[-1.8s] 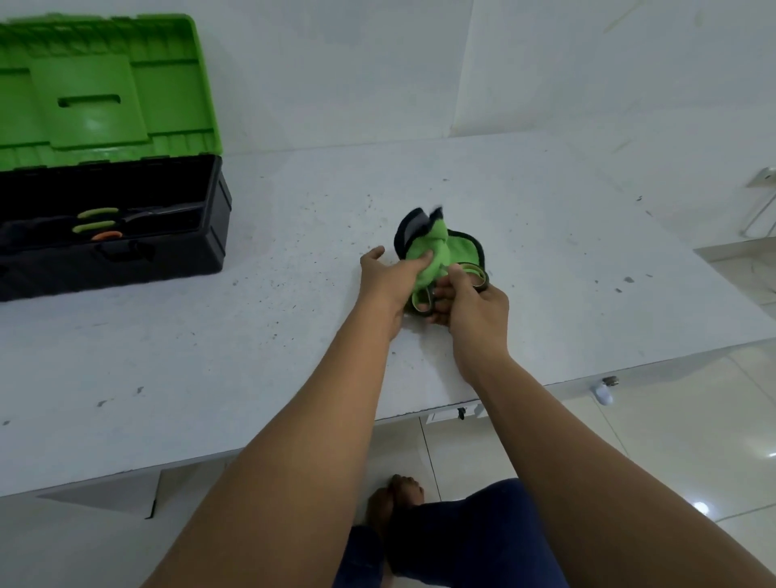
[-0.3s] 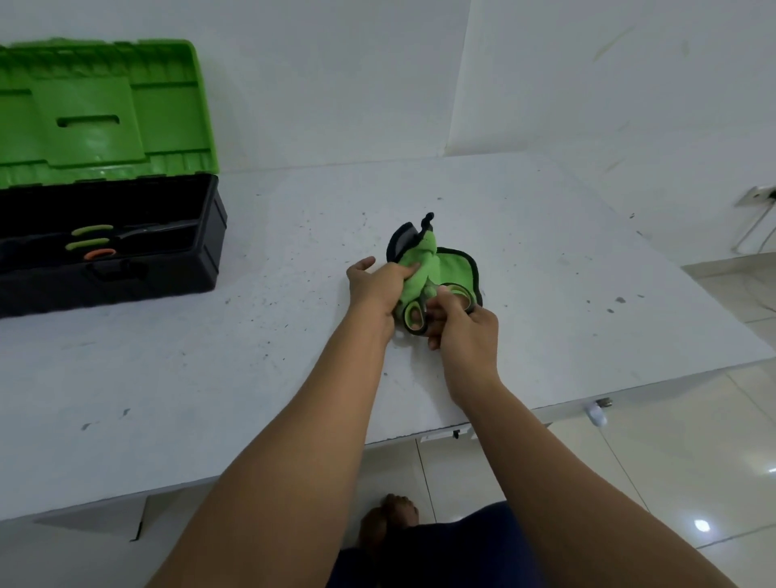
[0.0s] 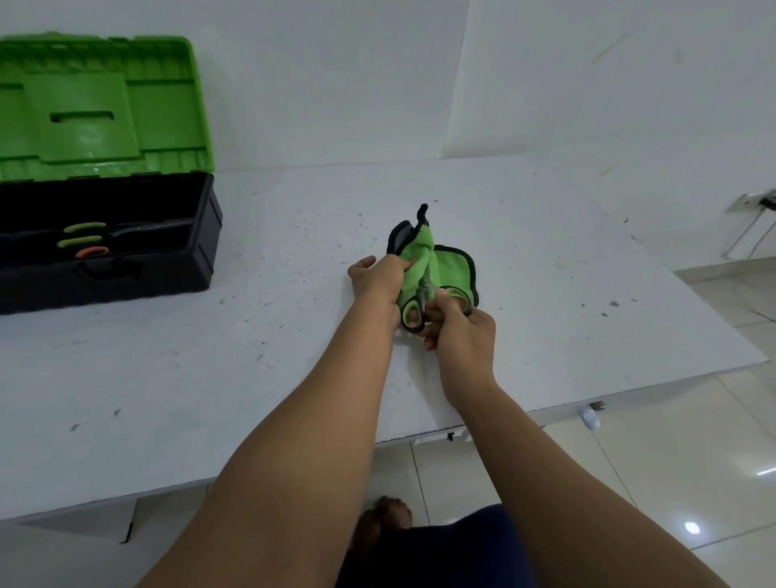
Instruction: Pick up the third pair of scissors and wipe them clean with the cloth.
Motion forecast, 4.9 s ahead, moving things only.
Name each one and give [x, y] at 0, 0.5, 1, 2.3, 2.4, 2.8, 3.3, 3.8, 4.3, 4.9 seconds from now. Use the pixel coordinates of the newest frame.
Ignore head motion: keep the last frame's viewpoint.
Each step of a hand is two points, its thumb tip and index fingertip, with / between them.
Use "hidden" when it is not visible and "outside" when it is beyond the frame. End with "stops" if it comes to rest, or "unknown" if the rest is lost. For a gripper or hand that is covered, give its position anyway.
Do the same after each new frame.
green cloth with black trim: [429, 262] [424, 262] [377, 256] [388, 278] [406, 283] [425, 287] [425, 287] [425, 290] [423, 280] [421, 272]
scissors with green and black handles: [428, 290] [428, 291] [436, 282] [434, 290] [431, 285] [425, 302] [428, 304] [430, 309] [430, 298] [428, 296]
left hand: [415, 266]/[383, 261] [415, 257]/[393, 258] [366, 241]/[373, 244] [377, 266]/[371, 250] [407, 278]/[393, 253] [420, 278]/[378, 257] [422, 283]/[386, 270] [425, 286]/[387, 276] [418, 280]/[382, 272] [406, 272]/[374, 265]
right hand: [438, 294]/[424, 315] [443, 297]/[426, 316] [462, 281]/[436, 298] [445, 291]/[431, 298] [436, 294]/[422, 301] [429, 300]/[422, 314] [436, 300]/[429, 315] [438, 302]/[430, 317] [434, 304]/[428, 316] [431, 302]/[427, 317]

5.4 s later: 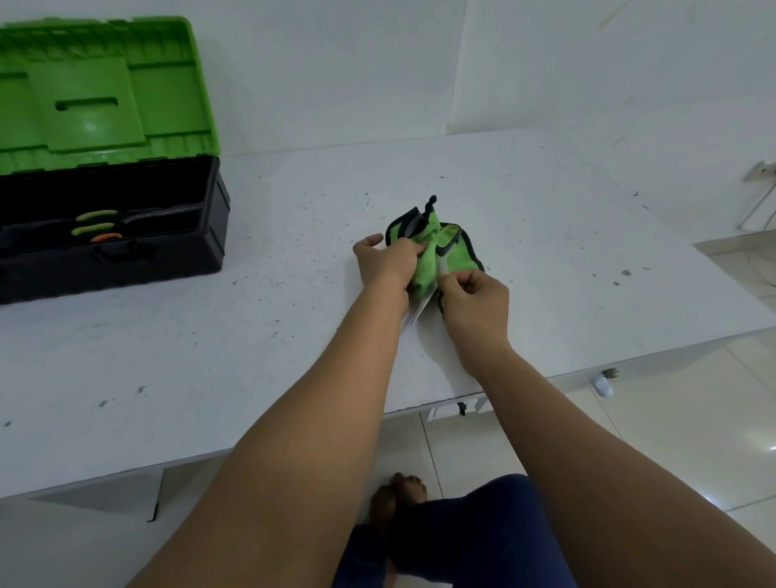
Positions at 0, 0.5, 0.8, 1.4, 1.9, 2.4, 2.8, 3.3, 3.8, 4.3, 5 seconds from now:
green cloth with black trim: [433, 252] [395, 244] [414, 257] [415, 250] [399, 234] [416, 247] [398, 246] [400, 242] [414, 252] [421, 260] [414, 245]
scissors with green and black handles: [441, 270] [445, 260] [434, 259] [431, 267] [434, 269] [450, 243] [427, 273] [431, 258] [433, 270] stops
left hand: [421, 247]/[386, 240] [394, 237]/[391, 238] [415, 247]/[390, 241] [417, 247]/[391, 226] [393, 231]/[361, 214] [431, 232]/[388, 207] [398, 234]/[360, 220] [406, 227]/[371, 215] [420, 272]/[406, 243] [425, 265]/[392, 242] [400, 238]/[360, 231]
right hand: [443, 277]/[440, 291] [452, 269]/[446, 282] [435, 267]/[434, 271] [434, 273]/[427, 288] [453, 226]/[454, 239] [448, 232]/[450, 233] [432, 298]/[427, 262] [440, 260]/[437, 268] [435, 262]/[442, 266] [440, 271]/[442, 272] [443, 274]/[443, 279]

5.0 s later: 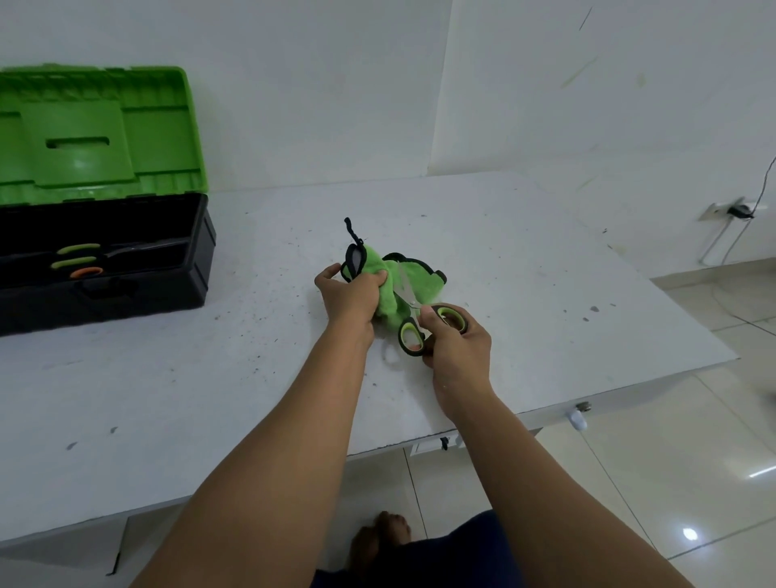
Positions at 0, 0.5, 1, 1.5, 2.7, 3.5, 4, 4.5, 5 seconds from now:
green cloth with black trim: [395, 281] [360, 281] [393, 293] [402, 290] [407, 296] [404, 286] [377, 273] [407, 288] [376, 274]
scissors with green and black handles: [416, 308] [428, 304] [408, 319] [410, 316] [419, 313] [419, 311] [424, 304] [422, 316] [435, 305]
left hand: [382, 275]/[344, 267] [352, 268]/[318, 266] [405, 296]/[383, 284] [408, 296]/[378, 278] [414, 299]/[370, 269] [396, 281]/[361, 268] [380, 256]/[355, 260] [407, 279]/[373, 270] [372, 255]/[356, 266]
right hand: [422, 311]/[423, 316] [433, 304]/[438, 303] [423, 347]/[402, 305] [420, 314]/[424, 309] [426, 314]/[429, 310] [428, 318]/[430, 316] [436, 311]/[440, 308] [428, 313]/[430, 310] [447, 308]/[449, 305]

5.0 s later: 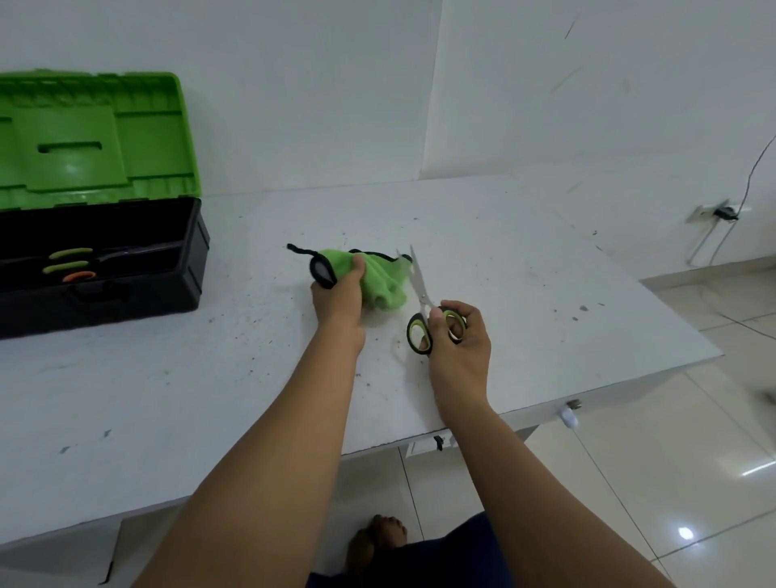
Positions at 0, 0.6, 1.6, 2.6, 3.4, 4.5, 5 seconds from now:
green cloth with black trim: [369, 276] [404, 296] [366, 258] [396, 305] [427, 302] [417, 259] [415, 266]
scissors with green and black handles: [427, 306] [416, 319] [423, 315] [433, 311] [396, 312] [377, 251] [387, 256]
left hand: [364, 258]/[349, 269] [409, 290]/[384, 277] [368, 246]/[342, 255] [392, 292]/[374, 285] [380, 273]/[389, 296] [398, 256]/[380, 266] [394, 276]/[384, 271]
right hand: [438, 308]/[440, 305] [423, 313]/[425, 310] [437, 317]/[439, 318] [446, 316]/[441, 311] [418, 303]/[408, 298] [445, 250]/[445, 251] [417, 268]/[429, 275]

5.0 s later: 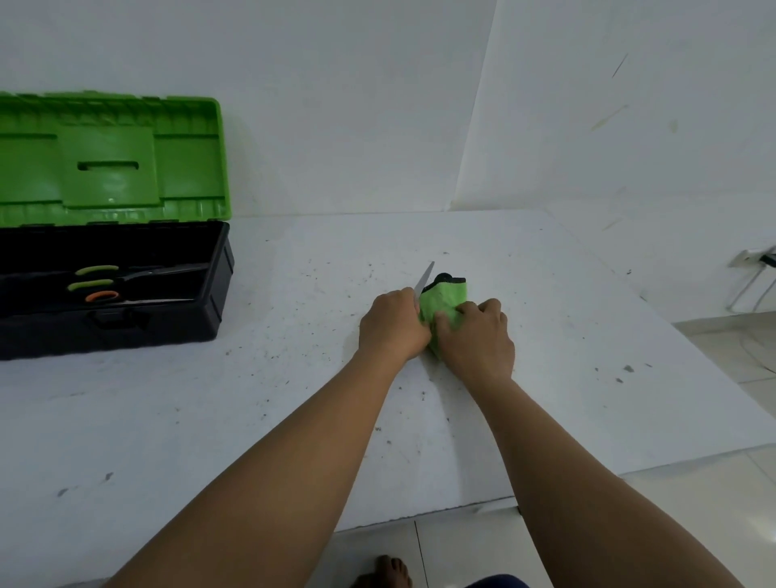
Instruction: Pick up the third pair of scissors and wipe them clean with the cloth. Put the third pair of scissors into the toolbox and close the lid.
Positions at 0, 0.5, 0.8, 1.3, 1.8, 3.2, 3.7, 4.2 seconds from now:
scissors with green and black handles: [416, 296] [386, 315] [377, 335] [288, 332] [134, 268] [132, 306] [126, 293] hidden
scissors with orange and black handles: [105, 296] [105, 296] [105, 296] [105, 296] [105, 296] [105, 296] [105, 296] [126, 299]
left hand: [423, 317]/[412, 311] [383, 298]/[390, 310] [382, 346]/[384, 347] [289, 368]/[274, 317] [127, 288]/[120, 233] [105, 309]/[132, 310] [105, 297]/[129, 289] [110, 289]/[120, 281]
right hand: [447, 311]/[458, 318] [436, 306]/[454, 292] [404, 289]/[398, 309] [347, 294]/[350, 292] [236, 265]/[230, 264] [226, 344]/[232, 334] stops

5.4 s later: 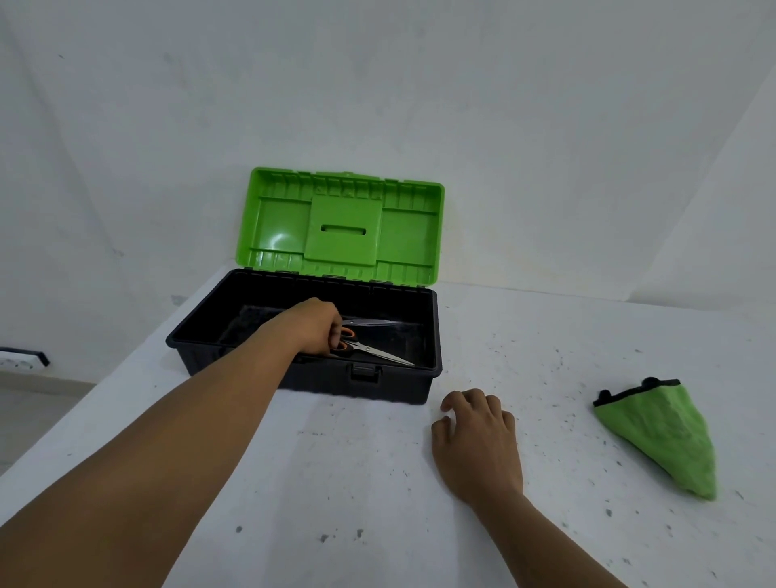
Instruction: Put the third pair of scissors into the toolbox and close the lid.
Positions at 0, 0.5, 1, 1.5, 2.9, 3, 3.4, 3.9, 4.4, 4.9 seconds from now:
green toolbox lid: [342, 228] [342, 228] [342, 228] [342, 228] [329, 226] [324, 231] [315, 273] [314, 306] [314, 310] [318, 296]
left hand: [320, 344]/[329, 350] [321, 338]/[329, 344] [314, 338]/[316, 342] [274, 277]/[271, 266] [203, 153]/[213, 202] [207, 166]/[211, 211] [198, 242]/[189, 255] [202, 320]/[183, 302] [238, 358]/[204, 306] [249, 339]/[215, 291]
right hand: [444, 414]/[441, 403] [444, 413]/[441, 402] [447, 407]/[447, 405] [439, 302]/[438, 297] [473, 222]/[434, 256] [465, 213]/[428, 249] [436, 264]/[425, 266] [404, 344]/[435, 308] [405, 362]/[438, 313] [404, 342]/[435, 297]

